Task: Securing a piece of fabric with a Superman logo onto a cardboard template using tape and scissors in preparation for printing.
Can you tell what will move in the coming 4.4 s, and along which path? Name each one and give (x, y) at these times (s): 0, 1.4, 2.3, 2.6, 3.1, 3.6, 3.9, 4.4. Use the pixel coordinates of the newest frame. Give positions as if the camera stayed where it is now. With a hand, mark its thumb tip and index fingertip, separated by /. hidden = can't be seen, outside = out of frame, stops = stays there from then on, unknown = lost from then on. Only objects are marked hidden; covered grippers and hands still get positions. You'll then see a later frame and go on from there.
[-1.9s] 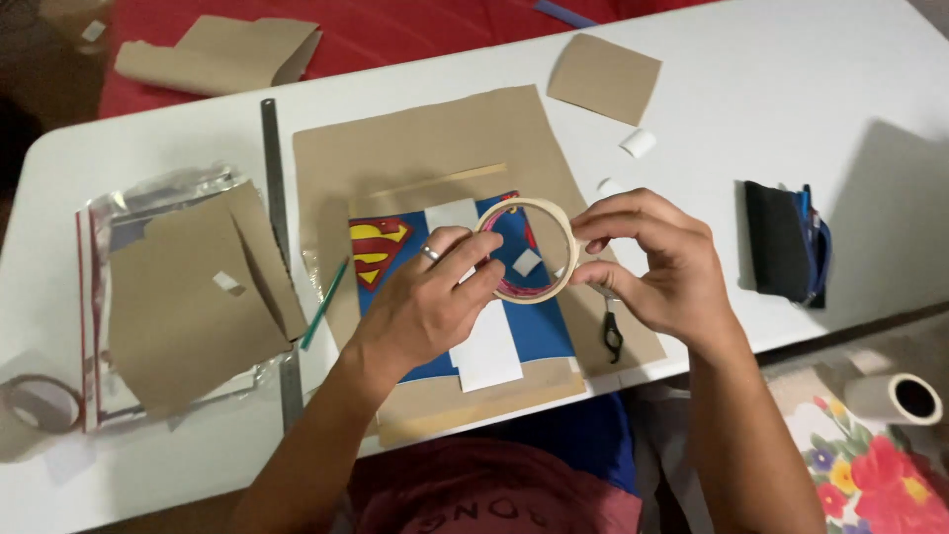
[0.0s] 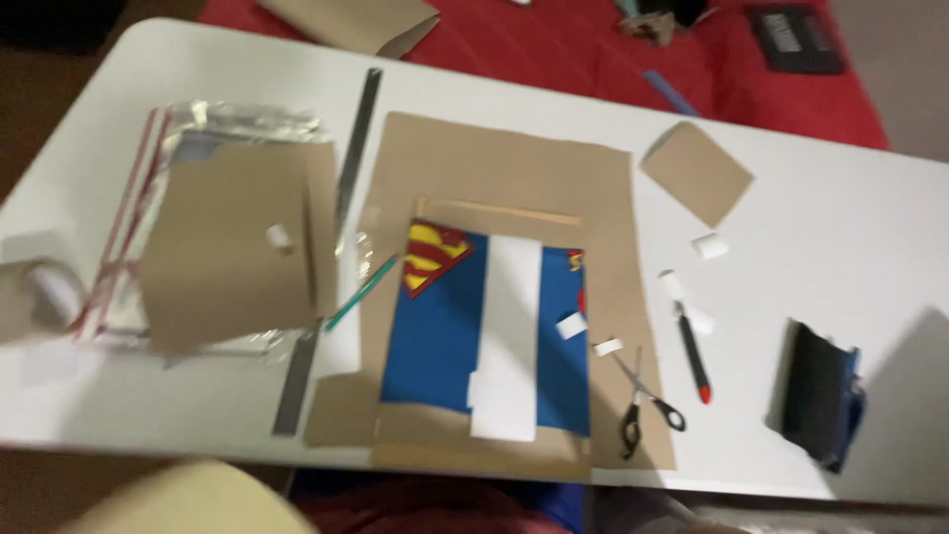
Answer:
strip of masking tape: hidden (510, 216) (489, 228) (492, 233) stops
left hand: (277, 379)/(289, 372) (471, 226)/(457, 208) (470, 231)/(460, 222) (474, 233)/(465, 222) (471, 236)/(460, 227) stops
right hand: (860, 472)/(870, 481) (533, 220)/(549, 215) (515, 231)/(534, 225) (513, 236)/(537, 230) (511, 237)/(536, 230) (489, 263)/(538, 227) stops

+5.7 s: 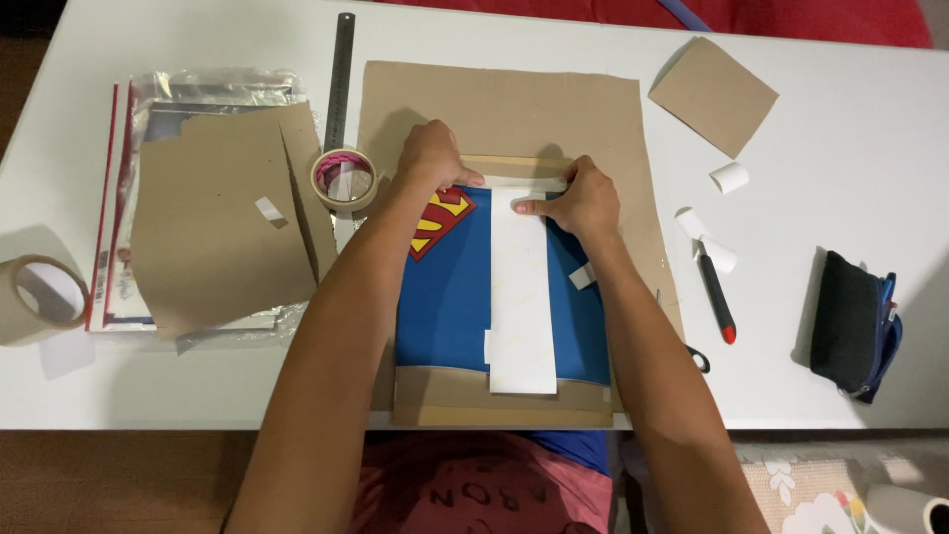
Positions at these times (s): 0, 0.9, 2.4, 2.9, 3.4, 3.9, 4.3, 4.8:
strip of masking tape: (519, 184) (532, 184) (541, 186) (524, 185) (516, 184) (500, 178) stops
left hand: (479, 185)/(453, 172) (519, 200)/(514, 209) (517, 203)/(532, 192) (495, 203)/(518, 204) (470, 189)/(503, 177) (441, 190)/(488, 153) (430, 184)/(468, 167) (456, 194)/(465, 187)
right hand: (514, 210)/(565, 181) (541, 185)/(567, 180) (555, 186)/(575, 178) (537, 192)/(531, 180) (535, 203)/(546, 186) (506, 234)/(518, 196) (505, 232)/(523, 194) (502, 223)/(523, 192)

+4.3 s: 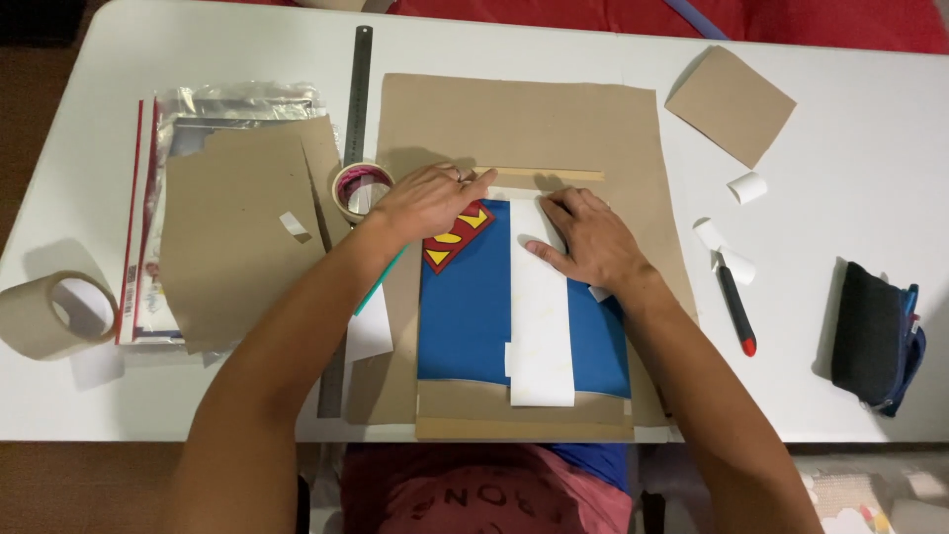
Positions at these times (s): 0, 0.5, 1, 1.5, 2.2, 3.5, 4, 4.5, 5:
left hand: (450, 196)/(489, 179) (475, 205)/(483, 197) (474, 206)/(477, 194) (473, 206)/(481, 191) (482, 204)/(493, 199) (529, 238)/(518, 193) (542, 259)/(529, 200) (543, 320)/(549, 259) (532, 380)/(530, 326)
right hand: (527, 245)/(543, 205) (523, 235)/(543, 203) (523, 231)/(543, 203) (523, 231)/(542, 203) (522, 234)/(540, 200) (521, 281)/(544, 209) (518, 293)/(543, 218) (515, 354)/(537, 276) (532, 395)/(536, 333)

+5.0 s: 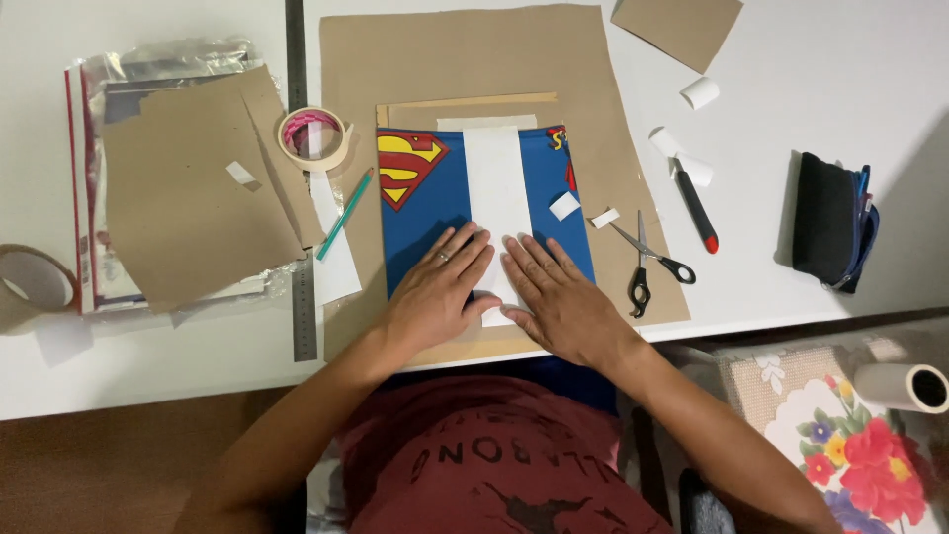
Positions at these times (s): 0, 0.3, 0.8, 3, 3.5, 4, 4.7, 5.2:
masking tape roll with pink core: (313, 139) (313, 139) (313, 139) hidden (291, 157) (296, 170) stops
strip of masking tape: hidden hidden hidden hidden hidden (730, 340) (504, 396) (502, 382)
left hand: (502, 303)/(494, 251) (508, 323)/(491, 285) (491, 341)/(488, 315) unknown
right hand: (503, 316)/(501, 257) (503, 355)/(504, 286) (505, 386)/(509, 328) unknown

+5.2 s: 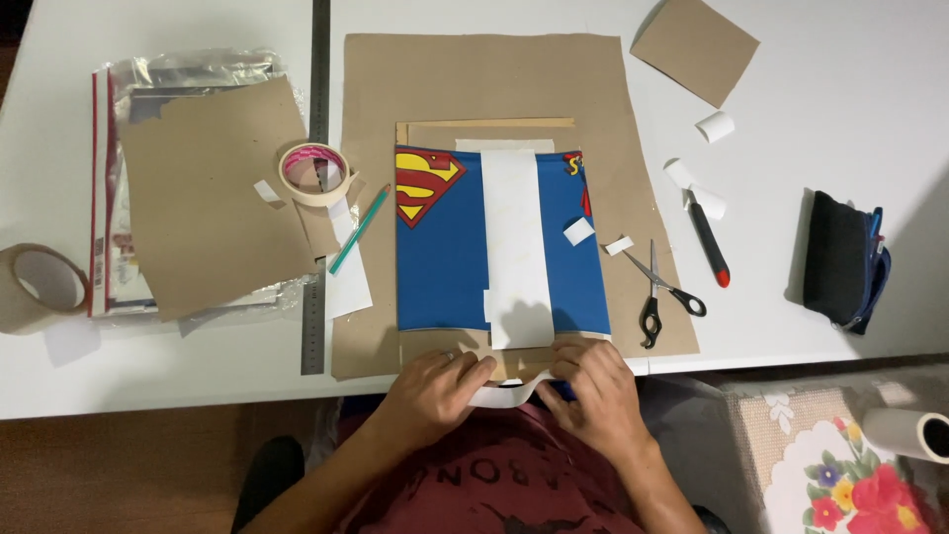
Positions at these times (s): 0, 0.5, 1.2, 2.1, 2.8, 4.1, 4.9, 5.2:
cardboard template with Superman fabric and white strip: (500, 248) (498, 239) (495, 222) (487, 187) (479, 167) stops
strip of masking tape: (507, 395) (505, 384) (507, 357) (508, 314) (513, 254) (505, 230) (505, 253) (503, 255)
left hand: (467, 372)/(489, 364) (490, 361)/(487, 356) (489, 362)/(494, 330) (486, 319)/(491, 302) (477, 266)/(472, 262) (470, 221)/(460, 228) (477, 251)/(464, 248) (476, 254)/(467, 251)
right hand: (533, 382)/(554, 371) (527, 372)/(550, 363) (530, 353)/(548, 344) (525, 306)/(543, 296) (557, 253)/(575, 252) (530, 234)/(551, 225) (513, 254)/(553, 240) (514, 256)/(553, 242)

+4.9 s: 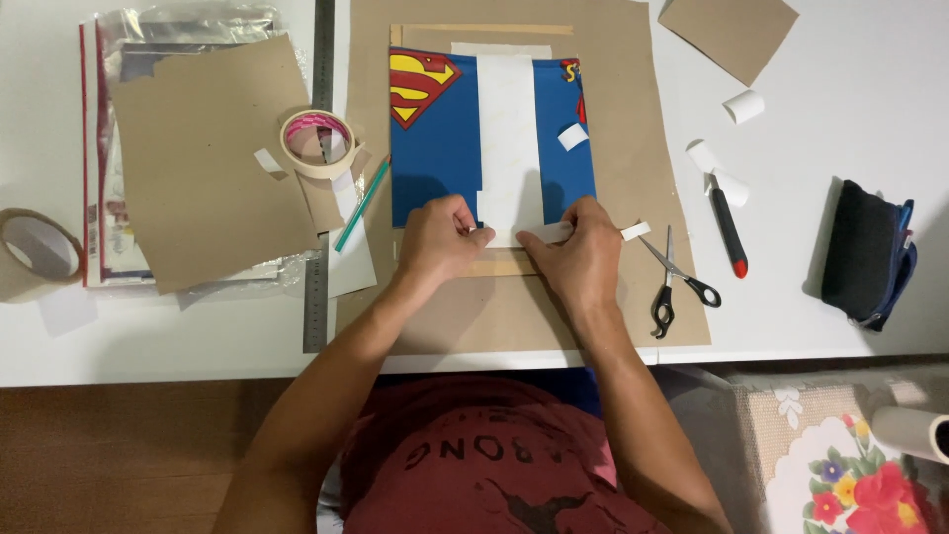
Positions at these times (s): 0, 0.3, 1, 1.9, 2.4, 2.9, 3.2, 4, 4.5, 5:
strip of masking tape: (515, 237) (512, 239) (511, 239) (515, 240) (533, 239) (537, 240) (528, 244) (513, 244) stops
left hand: (485, 234)/(473, 231) (485, 238)/(476, 234) (483, 240)/(468, 236) (477, 247)/(464, 209) (500, 236)/(528, 235) (505, 227)/(525, 230) (533, 212)/(545, 215) (554, 229)/(545, 226) (553, 215)/(548, 219) (554, 215)/(550, 219)
right hand: (523, 238)/(565, 226) (524, 241)/(566, 228) (526, 243)/(574, 233) (530, 240)/(578, 236) (556, 242)/(576, 243) (567, 234)/(572, 243) (567, 243)/(574, 245) (560, 242)/(573, 242) (561, 237)/(584, 223) (550, 237)/(588, 228)

